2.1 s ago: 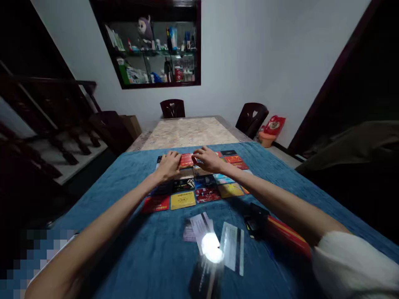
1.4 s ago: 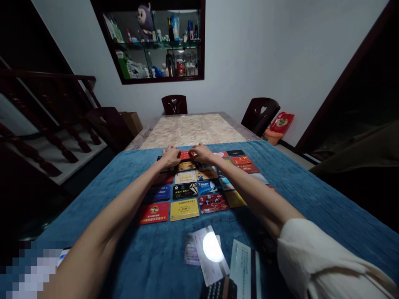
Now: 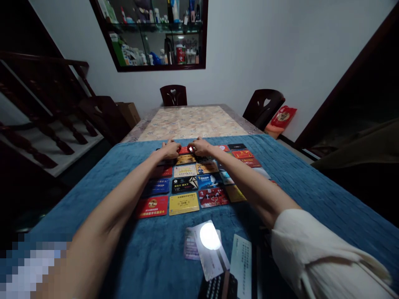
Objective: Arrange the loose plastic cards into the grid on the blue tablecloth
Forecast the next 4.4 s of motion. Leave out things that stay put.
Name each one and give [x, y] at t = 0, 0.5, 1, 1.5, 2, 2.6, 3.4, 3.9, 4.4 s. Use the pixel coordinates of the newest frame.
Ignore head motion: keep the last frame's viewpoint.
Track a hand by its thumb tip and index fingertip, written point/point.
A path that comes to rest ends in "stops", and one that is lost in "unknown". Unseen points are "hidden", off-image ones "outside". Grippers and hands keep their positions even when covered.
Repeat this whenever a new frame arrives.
black plastic card: [219, 287] [219, 287] [219, 287] [219, 287] [219, 287] [195, 271] [186, 256] [183, 233] [181, 232]
left hand: [175, 156]/[180, 153] [178, 155]/[184, 151] [183, 174]/[190, 174] [187, 202]/[194, 201] [214, 282]/[210, 279] outside/[200, 293] outside [163, 265]/[172, 260] [163, 260]/[178, 239]
right hand: [196, 153]/[189, 150] [198, 150]/[193, 148] [202, 161]/[201, 162] [214, 187]/[213, 188] [226, 235]/[221, 236] [204, 288]/[194, 270] [200, 294]/[188, 264] [200, 251]/[187, 236] [199, 247]/[183, 230]

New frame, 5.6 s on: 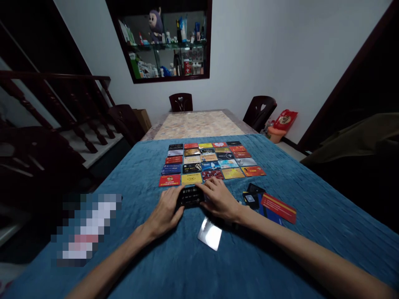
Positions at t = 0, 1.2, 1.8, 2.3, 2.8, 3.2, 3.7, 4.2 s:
black plastic card: [191, 196] [179, 159] [175, 149] [175, 145] [175, 146] [176, 146] [176, 145] [180, 144]
left hand: [181, 205]/[187, 187] [171, 167]/[175, 158] [168, 155]/[172, 149] [170, 151]/[173, 146] [170, 150]/[174, 146] [171, 150]/[174, 147] [170, 149]/[174, 147] [176, 149]/[180, 147]
right hand: [202, 202]/[194, 184] [186, 165]/[184, 155] [182, 154]/[180, 147] [181, 148]/[178, 145] [181, 148]/[178, 146] [182, 149]/[179, 146] [182, 148]/[179, 146] [187, 147]/[185, 145]

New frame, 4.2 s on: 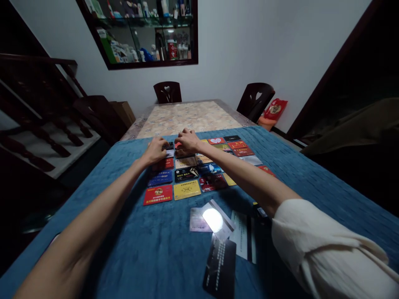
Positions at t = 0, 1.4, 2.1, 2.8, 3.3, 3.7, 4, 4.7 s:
pale lavender card with magnetic stripe: [217, 220] [219, 224] [215, 221] [213, 219] [216, 215] [212, 215] [214, 214] [211, 211]
left hand: [164, 151]/[169, 148] [223, 228]/[217, 214] [223, 240]/[211, 226] [216, 236]/[209, 229] [207, 224]/[208, 233] [196, 213]/[202, 217] [194, 215]/[202, 203] [198, 219]/[203, 206]
right hand: [178, 147]/[175, 145] [221, 209]/[208, 205] [223, 213]/[214, 210] [223, 221]/[214, 213] [224, 212]/[219, 212] [225, 209]/[215, 202] [226, 208]/[214, 200] [224, 217]/[212, 198]

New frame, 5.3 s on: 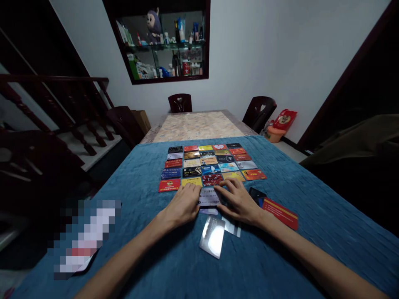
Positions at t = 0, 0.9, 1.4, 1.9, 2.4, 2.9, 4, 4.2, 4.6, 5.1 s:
pale lavender card with magnetic stripe: [209, 197] [189, 170] [176, 156] [174, 152] [173, 153] [174, 154] [178, 153] stops
left hand: [198, 205]/[202, 194] [178, 179]/[184, 172] [168, 164]/[173, 160] [167, 159]/[171, 155] [166, 160]/[172, 156] [166, 160]/[172, 157] [169, 158]/[173, 156] [172, 158]/[175, 157] [179, 169]/[180, 172] [195, 193]/[198, 195]
right hand: [218, 204]/[213, 187] [199, 178]/[194, 168] [185, 164]/[182, 157] [183, 157]/[180, 155] [182, 158]/[181, 157] [182, 158]/[181, 158] [186, 156]/[183, 155] [190, 155]/[190, 156] [199, 162]/[198, 164] [208, 188]/[206, 187]

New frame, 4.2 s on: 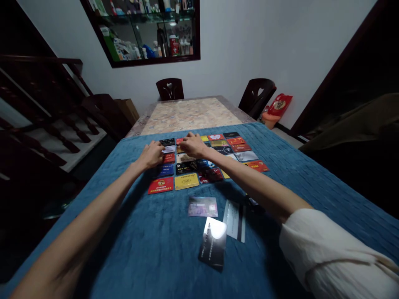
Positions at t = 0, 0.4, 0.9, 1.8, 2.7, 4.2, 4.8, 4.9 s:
dark blue card with shiny purple back: [203, 207] [203, 207] [203, 207] [205, 207] [203, 189] stops
left hand: [162, 154]/[165, 152] [170, 166]/[173, 169] [191, 195]/[193, 196] [195, 216]/[200, 207] [191, 199]/[201, 194] [189, 195]/[199, 191] [192, 195]/[197, 190] [194, 196]/[198, 188]
right hand: [183, 149]/[182, 150] [193, 157]/[192, 159] [205, 187]/[203, 185] [218, 214]/[207, 202] [216, 196]/[214, 198] [216, 189]/[211, 186] [213, 182]/[208, 183] [211, 185]/[206, 185]

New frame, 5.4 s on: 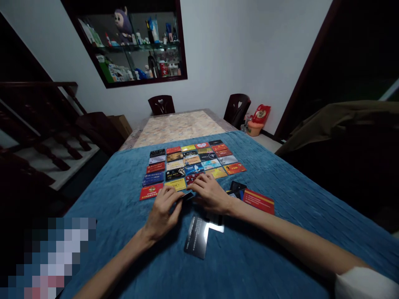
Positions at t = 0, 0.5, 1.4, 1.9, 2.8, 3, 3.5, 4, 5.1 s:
dark blue card with shiny purple back: [188, 196] [190, 202] [184, 195] [185, 194] [183, 199] [178, 206] [158, 209] [150, 205] [151, 207]
left hand: [181, 199]/[188, 196] [182, 208]/[186, 213] [175, 198]/[175, 185] [177, 201]/[179, 188] [173, 210]/[175, 191] [168, 216]/[171, 197] [148, 220]/[152, 201] [141, 214]/[146, 197] [141, 217]/[146, 202]
right hand: [193, 199]/[186, 190] [195, 204]/[195, 196] [197, 194]/[190, 188] [195, 189]/[191, 186] [195, 201]/[185, 188] [191, 211]/[180, 193] [172, 213]/[164, 198] [162, 208]/[157, 195] [160, 212]/[161, 207]

